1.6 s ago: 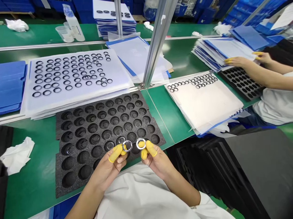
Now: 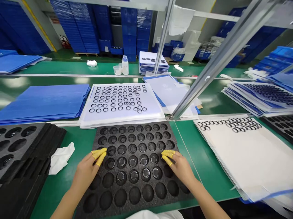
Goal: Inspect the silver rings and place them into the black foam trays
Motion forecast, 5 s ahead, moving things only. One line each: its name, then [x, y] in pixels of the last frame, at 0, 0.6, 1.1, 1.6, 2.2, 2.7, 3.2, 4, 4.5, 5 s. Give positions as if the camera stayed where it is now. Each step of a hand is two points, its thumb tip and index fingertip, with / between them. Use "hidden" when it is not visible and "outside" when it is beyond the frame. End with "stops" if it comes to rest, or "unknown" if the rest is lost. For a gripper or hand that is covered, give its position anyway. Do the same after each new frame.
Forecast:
stack of silver rings: hidden hidden hidden [136, 93] [139, 121] [139, 117] [147, 110] [142, 108] [144, 109] [154, 133]
left hand: [101, 156]/[105, 151] [124, 116]/[127, 115] [135, 99]/[134, 96] [139, 93]/[137, 90] [137, 121]/[138, 123] [137, 115]/[138, 119] [141, 115]/[141, 112] [138, 114]/[137, 111] [130, 112]/[129, 109] [139, 115]/[137, 117]
right hand: [164, 155]/[159, 154] [154, 112]/[152, 110] [154, 113]/[152, 110] [153, 115]/[152, 111] [143, 121]/[140, 116] [139, 120]/[137, 116] [146, 112]/[146, 111] [140, 111]/[143, 109] [143, 108]/[142, 109] [149, 128]/[150, 135]

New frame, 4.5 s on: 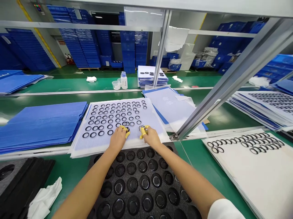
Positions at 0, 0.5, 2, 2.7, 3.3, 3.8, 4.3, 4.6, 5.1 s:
stack of silver rings: [142, 128] [154, 165] outside outside outside outside outside outside outside
left hand: [127, 132]/[125, 129] [136, 140]/[134, 140] outside outside outside outside outside outside outside
right hand: [140, 129]/[140, 129] [148, 160]/[150, 167] outside outside outside outside outside outside outside

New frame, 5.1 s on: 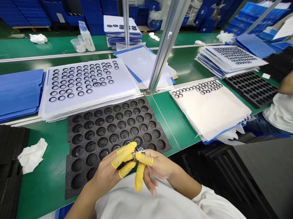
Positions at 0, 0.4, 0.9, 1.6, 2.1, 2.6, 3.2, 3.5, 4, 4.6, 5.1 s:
stack of silver rings: [139, 153] [138, 154] [134, 156] [132, 157] [131, 161] [131, 161] [134, 155] [134, 159] [133, 157] [135, 154] [133, 155]
left hand: [131, 163]/[135, 150] [133, 163]/[137, 148] [132, 164]/[134, 151] [130, 162]/[132, 146] [133, 169]/[135, 153] [133, 166]/[136, 151] [131, 167]/[131, 147] [129, 169]/[130, 151] [128, 169]/[128, 149] [127, 169]/[129, 151] [130, 169]/[129, 152]
right hand: [137, 151]/[131, 174] [132, 155]/[122, 175] [136, 151]/[123, 172] [133, 167]/[129, 172] [132, 168]/[133, 169] [132, 164]/[123, 176] [130, 163]/[121, 170] [130, 167]/[119, 176] [130, 164]/[121, 174] [131, 156]/[137, 176] [128, 161]/[134, 177]

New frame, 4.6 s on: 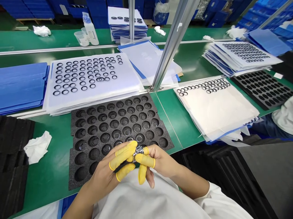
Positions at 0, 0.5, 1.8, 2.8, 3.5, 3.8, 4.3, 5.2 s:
stack of silver rings: [139, 151] [136, 152] [134, 158] stops
left hand: [130, 166]/[133, 148] [133, 166]/[133, 149] [134, 162]/[138, 147] [135, 167]/[136, 145] [135, 169]/[138, 148] [134, 165]/[136, 151] [132, 164]/[134, 148] [136, 167]/[139, 153]
right hand: [135, 153]/[140, 173] [132, 158]/[137, 173] [132, 160]/[134, 174] [131, 164]/[122, 172] [132, 168]/[132, 174] [136, 184]/[126, 175] [139, 165]/[122, 172] [131, 168]/[128, 172]

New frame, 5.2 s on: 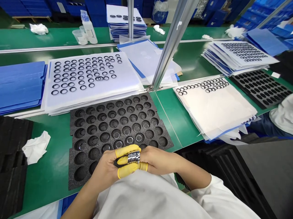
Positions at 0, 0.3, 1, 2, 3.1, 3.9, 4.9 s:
stack of silver rings: [134, 157] [134, 148] [132, 155] [133, 155] [143, 142] [143, 154] [143, 154]
left hand: [136, 166]/[139, 152] [133, 163]/[136, 141] [134, 163]/[137, 149] [140, 166]/[139, 147] [152, 155]/[149, 136] [146, 160]/[150, 142] [136, 164]/[139, 138]
right hand: [131, 167]/[128, 171] [127, 157]/[122, 164] [125, 155]/[125, 167] [142, 157]/[127, 170] [148, 142]/[151, 154] [144, 157]/[127, 167] [144, 169]/[133, 176]

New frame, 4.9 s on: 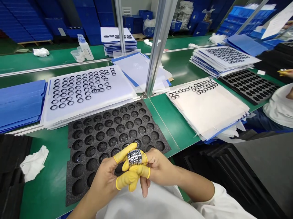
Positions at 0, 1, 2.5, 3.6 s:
stack of silver rings: [135, 158] [134, 164] [132, 169] [132, 165]
left hand: [129, 169]/[132, 144] [138, 172]/[140, 156] [131, 194]/[135, 154] [134, 177]/[138, 153]
right hand: [132, 170]/[125, 181] [142, 186]/[121, 186] [125, 181]/[125, 189] [127, 172]/[126, 183]

